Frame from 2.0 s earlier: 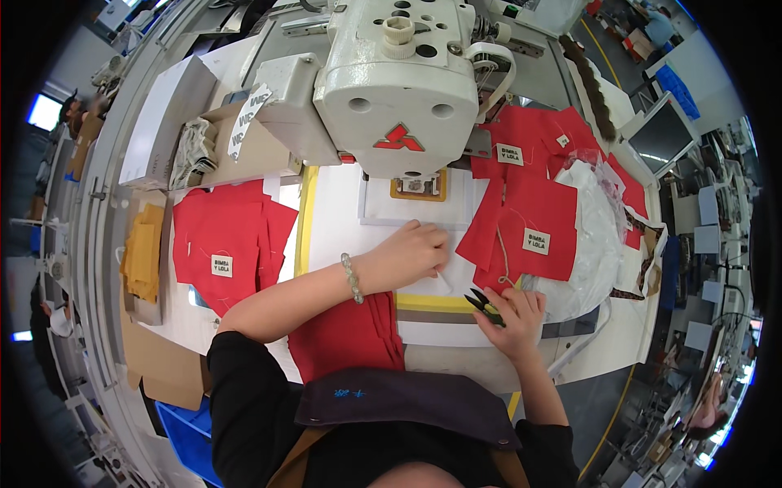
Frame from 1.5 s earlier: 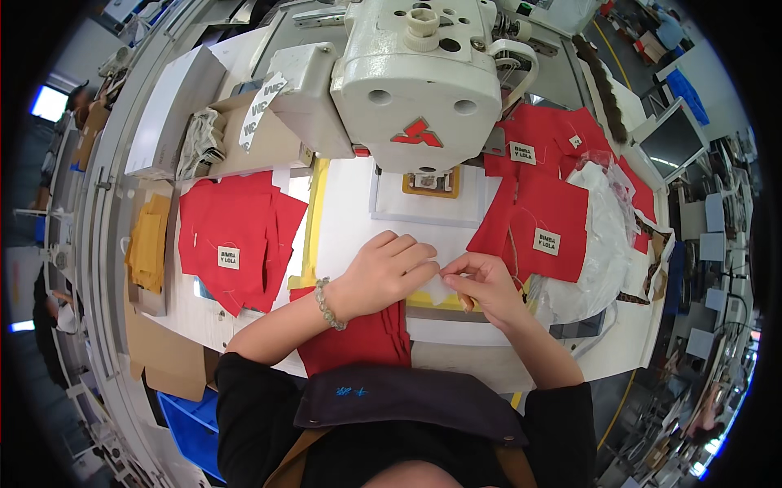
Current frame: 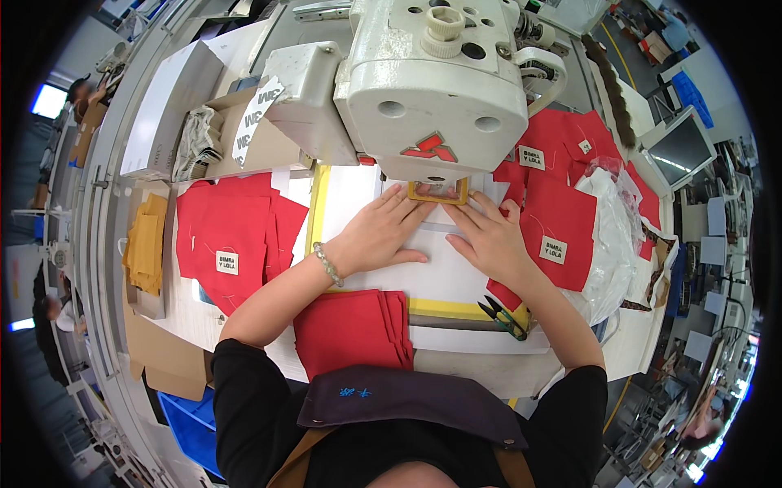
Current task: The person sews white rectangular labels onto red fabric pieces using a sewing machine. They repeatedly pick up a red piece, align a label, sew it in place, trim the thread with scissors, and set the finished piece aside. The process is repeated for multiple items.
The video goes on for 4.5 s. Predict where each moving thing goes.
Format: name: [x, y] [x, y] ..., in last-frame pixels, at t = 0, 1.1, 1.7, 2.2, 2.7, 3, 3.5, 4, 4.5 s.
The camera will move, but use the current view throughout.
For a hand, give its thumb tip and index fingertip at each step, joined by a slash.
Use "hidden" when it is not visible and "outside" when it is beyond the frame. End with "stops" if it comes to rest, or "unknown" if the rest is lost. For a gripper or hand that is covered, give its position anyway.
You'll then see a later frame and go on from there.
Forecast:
red fabric piece: [346, 332] [346, 332] [353, 337] [430, 291] [507, 231] [500, 222] [483, 216] [478, 213] [428, 208]
left hand: [423, 258]/[430, 198] [444, 244]/[457, 195] [353, 316]/[355, 313] [443, 314]/[448, 294] [454, 274]/[471, 260] [435, 255]/[450, 243] [423, 250]/[438, 240] [416, 247]/[430, 235] [374, 235]/[392, 219]
right hand: [450, 238]/[450, 203] [454, 235]/[452, 209] [472, 235]/[469, 215] [460, 319]/[443, 294] [526, 263]/[538, 215] [521, 241]/[528, 192] [516, 228]/[525, 181] [513, 226]/[521, 175] [487, 247]/[474, 230]

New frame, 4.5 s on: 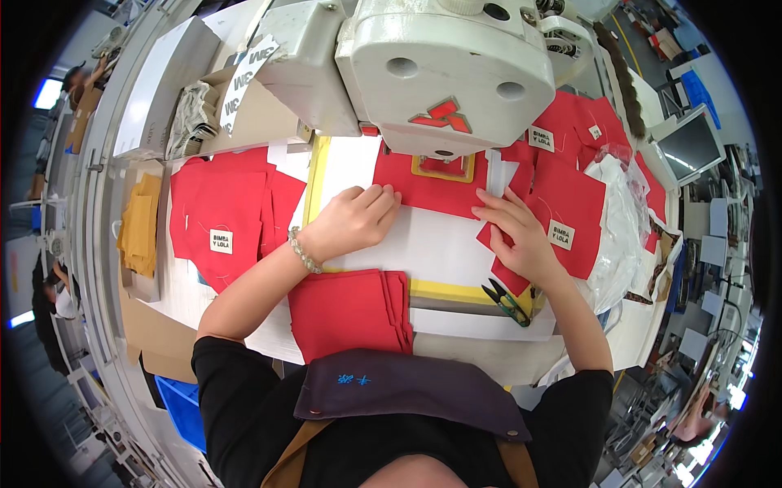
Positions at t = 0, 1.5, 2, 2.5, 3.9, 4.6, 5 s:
left hand: [375, 212]/[394, 195] [384, 206]/[382, 196] [379, 203]/[374, 202] [378, 203]/[375, 201] [374, 209]/[391, 191] [200, 140]/[204, 134] [196, 142]/[195, 132]
right hand: [492, 228]/[480, 211] [496, 213]/[488, 196] [496, 226]/[490, 208] stops

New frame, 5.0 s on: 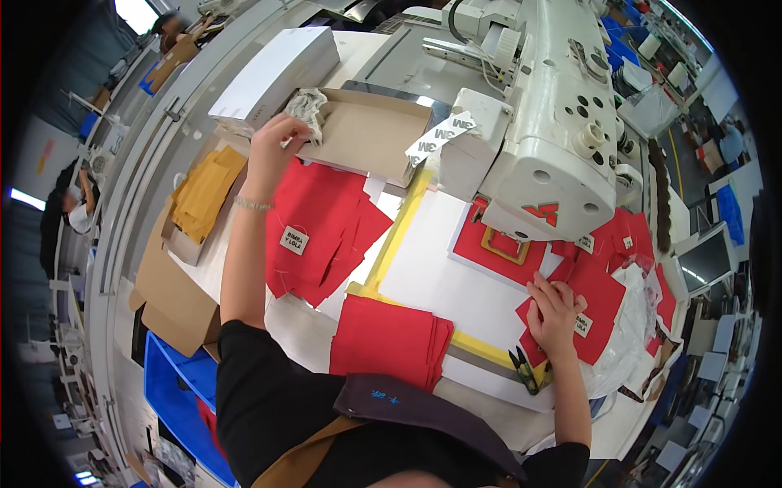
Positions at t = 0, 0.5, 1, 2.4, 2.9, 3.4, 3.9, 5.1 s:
white BIMBA Y LOLA label: [291, 138] [446, 287] [471, 294] [502, 240] stops
left hand: [301, 143]/[305, 134] [426, 297]/[427, 295] [450, 297]/[462, 292] [473, 260]/[493, 247] [471, 267]/[488, 244] [469, 258]/[488, 245] [469, 250]/[472, 220] [474, 248]/[476, 224]
right hand: [534, 302]/[532, 286] [477, 314]/[476, 301] [475, 306]/[479, 292] [507, 257]/[505, 246] [518, 274]/[518, 256] [516, 278]/[514, 254] [498, 271]/[497, 246] [513, 272]/[504, 247]

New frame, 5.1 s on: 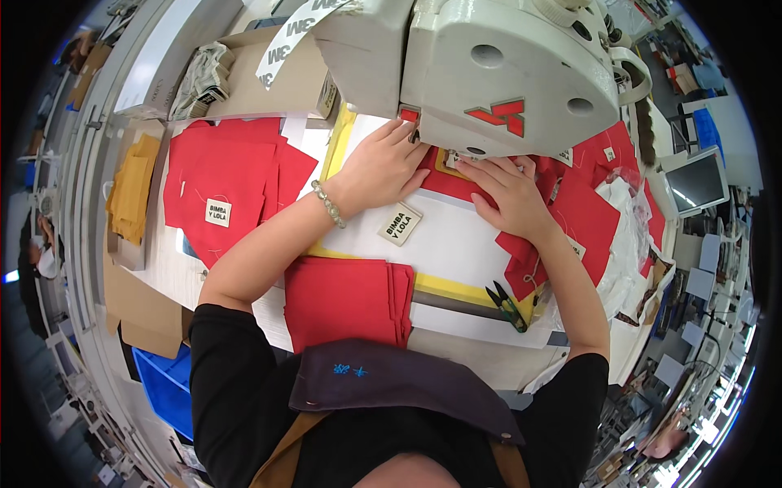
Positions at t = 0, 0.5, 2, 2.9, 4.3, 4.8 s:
white BIMBA Y LOLA label: [458, 160] [455, 163] [461, 152] [438, 155] [447, 159] [450, 160]
left hand: [425, 173]/[423, 145] [423, 174]/[419, 151] [418, 149]/[411, 142] [406, 166]/[418, 156] [418, 170]/[435, 163] [414, 170]/[433, 163]
right hand: [477, 195]/[461, 167] [476, 193]/[458, 169] [490, 192]/[480, 176] [480, 194]/[473, 189] [468, 190]/[462, 181] [461, 192]/[456, 182]

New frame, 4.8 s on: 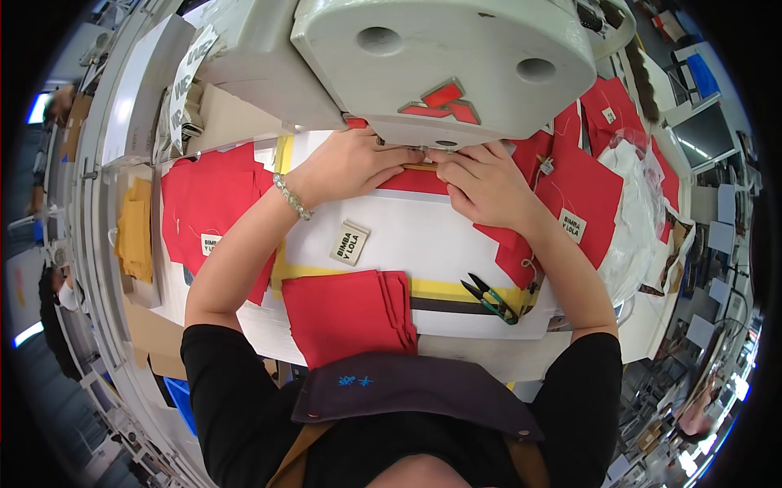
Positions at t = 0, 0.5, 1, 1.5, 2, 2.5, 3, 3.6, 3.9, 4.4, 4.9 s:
black and green thread snips: [490, 299] [490, 299] [490, 299] [490, 299] [490, 299] [490, 299] [490, 299] [504, 306] [531, 307] [533, 230] [428, 185]
red fabric piece: [418, 178] [418, 178] [418, 178] [418, 178] [437, 172] [442, 167] [432, 195] [428, 194] [426, 195] [421, 194] [336, 216]
white BIMBA Y LOLA label: [424, 155] [429, 149] [428, 148] [437, 154] [437, 154] [439, 155] [429, 201] [424, 198] [425, 199] [420, 202] [349, 233]
left hand: [397, 169]/[416, 158] [391, 157]/[404, 145] [383, 151]/[391, 143] [380, 162]/[393, 140] [384, 181]/[392, 163] [396, 188]/[404, 177] [383, 233]/[394, 221] [380, 236]/[402, 219] [380, 235]/[400, 219] [380, 232]/[398, 221] [337, 291]/[352, 279]
right hand: [452, 183]/[443, 174] [458, 175]/[448, 163] [459, 169]/[444, 156] [472, 181]/[471, 171] [493, 187]/[488, 183] [489, 185]/[490, 180] [485, 250]/[482, 235] [510, 318]/[524, 304] [535, 308]/[536, 298] [541, 232]/[541, 213] [447, 191]/[438, 168]

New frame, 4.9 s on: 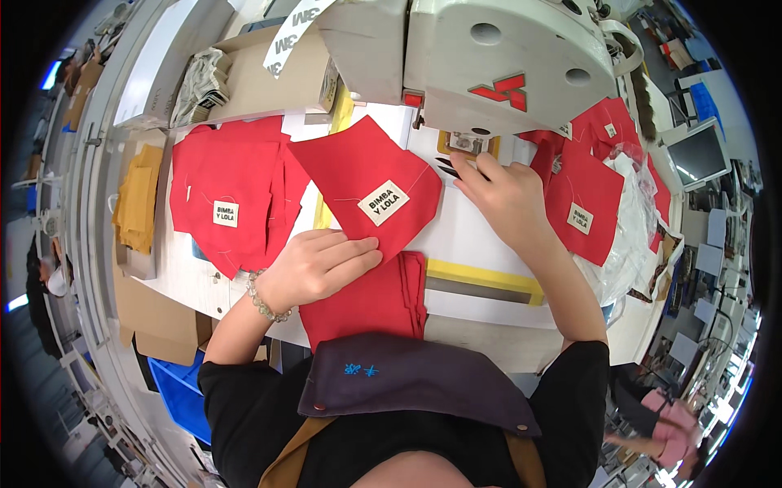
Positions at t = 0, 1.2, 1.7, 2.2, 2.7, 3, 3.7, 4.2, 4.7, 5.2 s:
black and green thread snips: [457, 168] [476, 193] [494, 267] [499, 278] stops
red fabric piece: [370, 187] [334, 141] [233, 180] [235, 180] [235, 180] [235, 180] [235, 180] [235, 180] [238, 175] [199, 164]
white BIMBA Y LOLA label: [382, 203] hidden [230, 194] [235, 198] [235, 198] [235, 198] [235, 198] [235, 198] [234, 197] hidden
thin white backing patch: hidden [337, 144] hidden hidden hidden hidden hidden hidden hidden [203, 182]
left hand: [355, 266]/[373, 252] [290, 122]/[300, 117] [191, 194]/[185, 182] [337, 193]/[345, 183] [461, 241]/[472, 238] [509, 224]/[523, 214] [519, 232]/[518, 230] [321, 202]/[324, 177] [242, 210]/[241, 195] [171, 189]/[157, 179]
right hand: [465, 181]/[460, 158] [476, 204]/[484, 184] [489, 273]/[500, 253] [534, 249]/[539, 236] [527, 237]/[532, 223] [554, 228]/[553, 226] [559, 227]/[558, 228] [559, 225]/[559, 219] stops

